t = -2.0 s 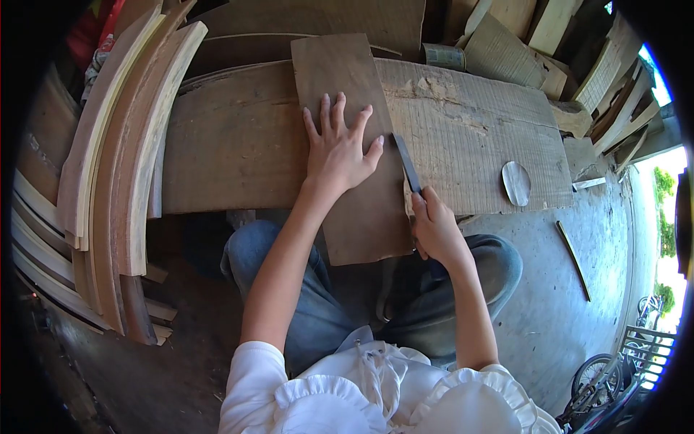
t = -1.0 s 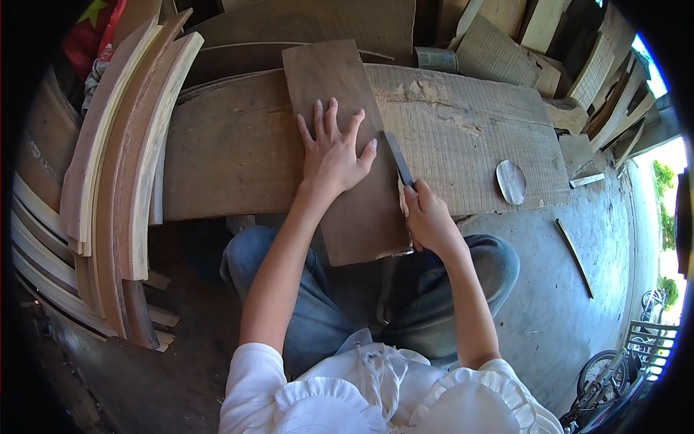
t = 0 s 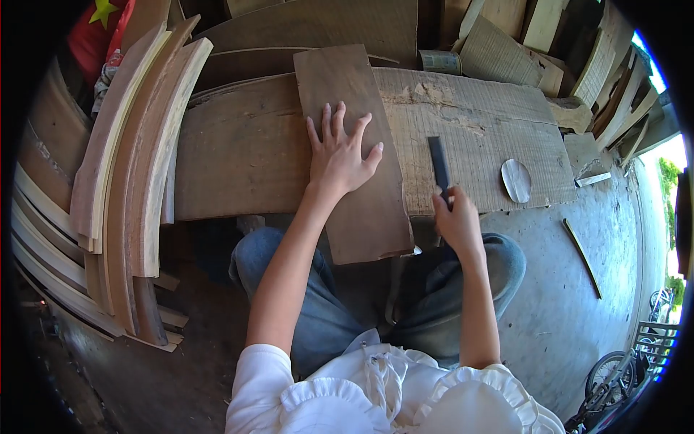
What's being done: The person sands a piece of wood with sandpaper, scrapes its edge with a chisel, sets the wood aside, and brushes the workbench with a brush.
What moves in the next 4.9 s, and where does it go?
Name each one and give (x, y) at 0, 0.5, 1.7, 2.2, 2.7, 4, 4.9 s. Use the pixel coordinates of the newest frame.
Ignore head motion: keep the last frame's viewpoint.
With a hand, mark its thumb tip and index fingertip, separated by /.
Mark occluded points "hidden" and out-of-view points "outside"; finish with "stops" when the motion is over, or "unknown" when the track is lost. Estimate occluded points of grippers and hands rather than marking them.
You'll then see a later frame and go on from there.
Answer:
blue-handled chisel: (445, 191) (430, 135) (435, 153) stops
round sandpaper piece: (516, 181) (516, 181) (516, 181) (516, 181) (516, 181) (374, 150) (369, 151)
left hand: (377, 146)/(365, 114) (377, 147)/(365, 114) (376, 148)/(364, 113) (378, 149)/(364, 113) (382, 171)/(367, 115) (370, 190)/(366, 117) (374, 195)/(365, 110)
right hand: (434, 196)/(442, 198) (424, 133)/(431, 128) (382, 123)/(391, 134) (390, 117)/(399, 124) (503, 155)/(521, 137) (369, 172)/(390, 133) (387, 148)/(385, 119)

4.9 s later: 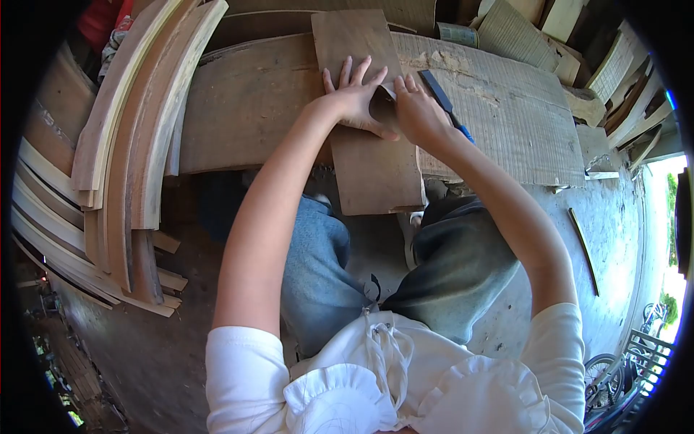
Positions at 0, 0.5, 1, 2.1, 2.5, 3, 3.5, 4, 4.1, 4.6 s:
round sandpaper piece: (385, 106) (398, 125) (402, 81) (393, 60) (401, 78) (400, 105) (399, 111) (398, 101) (397, 108) (389, 49)
left hand: (387, 151)/(382, 69) (382, 153)/(370, 66) (382, 152)/(364, 60) unknown
right hand: (402, 107)/(402, 79) (412, 132)/(396, 122) (407, 92)/(399, 81) (401, 67)/(399, 61) (405, 86)/(401, 81) (408, 106)/(405, 101) (409, 112)/(404, 106) (404, 104)/(401, 98) (406, 109)/(402, 103) (396, 55)/(398, 54)

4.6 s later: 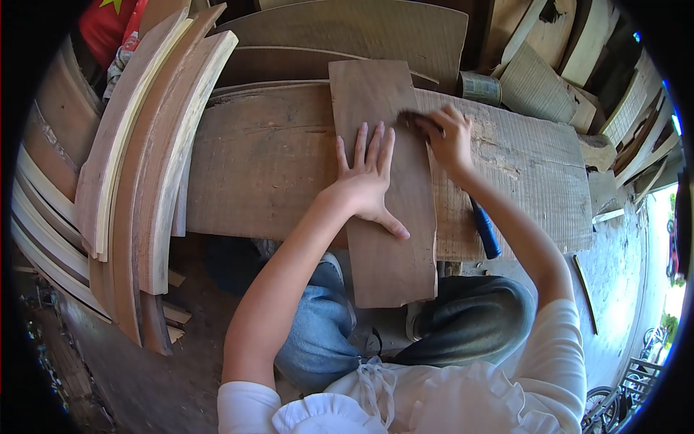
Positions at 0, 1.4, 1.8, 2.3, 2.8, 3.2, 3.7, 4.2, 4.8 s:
flat brown wooden board: (386, 182) (388, 189) (388, 189) (389, 190) (389, 187) (412, 178) (417, 168) (404, 170) (312, 211)
round sandpaper piece: (415, 122) (420, 279) (424, 253) (398, 342) (399, 304) (501, 264) (456, 293) (474, 247) (415, 158)
left hand: (398, 241)/(385, 130) (392, 232)/(403, 144) unknown
right hand: (420, 123)/(422, 120) (429, 273)/(426, 267) (427, 253)/(426, 245) (404, 331)/(400, 323) (410, 296)/(400, 293) (507, 267)/(502, 258) (460, 291)/(455, 283) (473, 239)/(476, 243) (418, 158)/(415, 149)

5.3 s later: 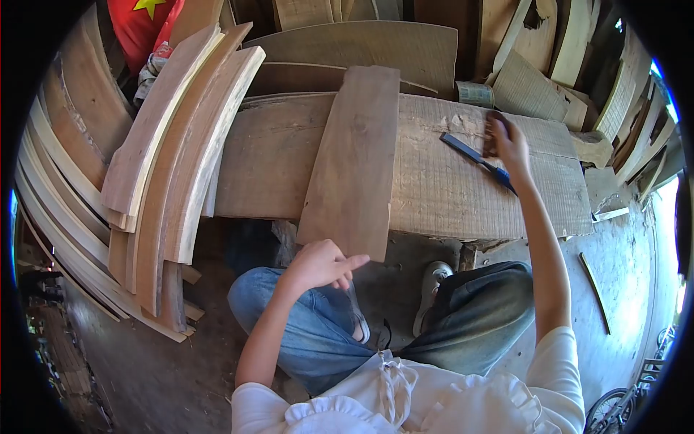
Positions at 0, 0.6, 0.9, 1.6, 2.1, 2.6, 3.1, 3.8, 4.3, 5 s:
flat brown wooden board: (354, 165) (361, 165) (377, 171) (379, 178) (376, 174) stops
blue-handled chisel: (483, 162) (483, 162) (486, 168) (459, 251) (429, 216) (429, 214) (424, 215) (414, 188) (411, 181) (420, 177)
round sandpaper piece: (496, 130) (527, 165) stops
left hand: (363, 258)/(341, 278) (365, 219)/(317, 168) (398, 235)/(351, 188) (395, 145)/(384, 121) stops
right hand: (493, 122)/(493, 125) (491, 182)/(500, 164) (491, 177)/(496, 167) (462, 274)/(469, 240) (452, 256)/(444, 219) (447, 261)/(441, 223) (444, 261)/(439, 223) (435, 225)/(428, 192) (431, 220)/(425, 185) (436, 204)/(428, 178)

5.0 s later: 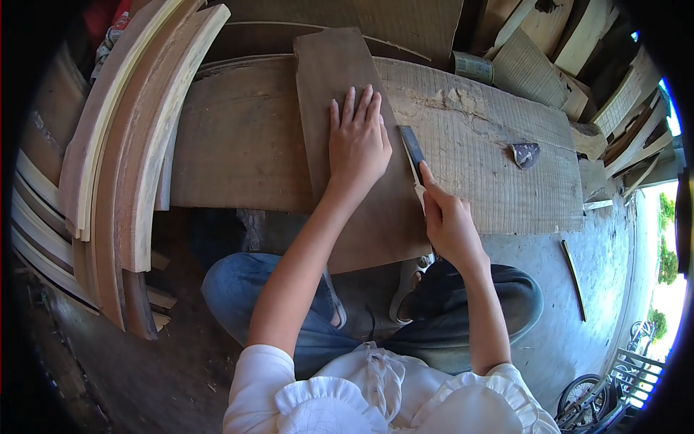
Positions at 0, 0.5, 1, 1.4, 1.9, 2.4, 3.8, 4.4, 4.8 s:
flat brown wooden board: (359, 151) (349, 155) (347, 155) (349, 154) (350, 153) (353, 151) (393, 200) (621, 230) (594, 215)
blue-handled chisel: (424, 182) (410, 197) (409, 183) (410, 181) (409, 183) (484, 183) (491, 187) stops
right hand: (429, 198)/(422, 166) (415, 220)/(413, 183) (413, 205)/(410, 170) (410, 204)/(411, 166) (411, 207)/(411, 170) (479, 207)/(494, 164) (443, 313)/(421, 301) (613, 268)/(598, 269) (596, 253)/(585, 257)

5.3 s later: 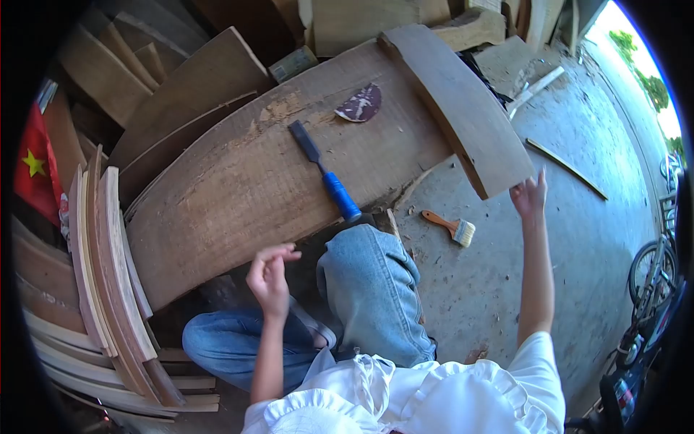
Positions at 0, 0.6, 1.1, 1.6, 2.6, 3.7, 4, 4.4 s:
flat brown wooden board: (464, 109) (439, 96) stops
blue-handled chisel: (324, 171) (321, 170) (246, 185) (116, 271) (104, 262) (106, 269) (108, 268) (112, 266)
wooden-handled paintbrush: (451, 227) (455, 225) (456, 230) (332, 154) (186, 235) (272, 168) (203, 268) (307, 168)
left hand: (276, 253)/(284, 249) (361, 196)/(331, 207) (239, 227)/(261, 226) (134, 289)/(121, 266) (111, 269)/(105, 264) (110, 278)/(108, 270) (111, 274)/(111, 267) (115, 271)/(118, 264)
right hand: (536, 166)/(517, 166) (442, 231)/(442, 220) (435, 238)/(441, 231) (277, 163)/(293, 165) (153, 260)/(160, 259) (214, 177)/(228, 173) (170, 270)/(178, 271) (248, 185)/(262, 184)

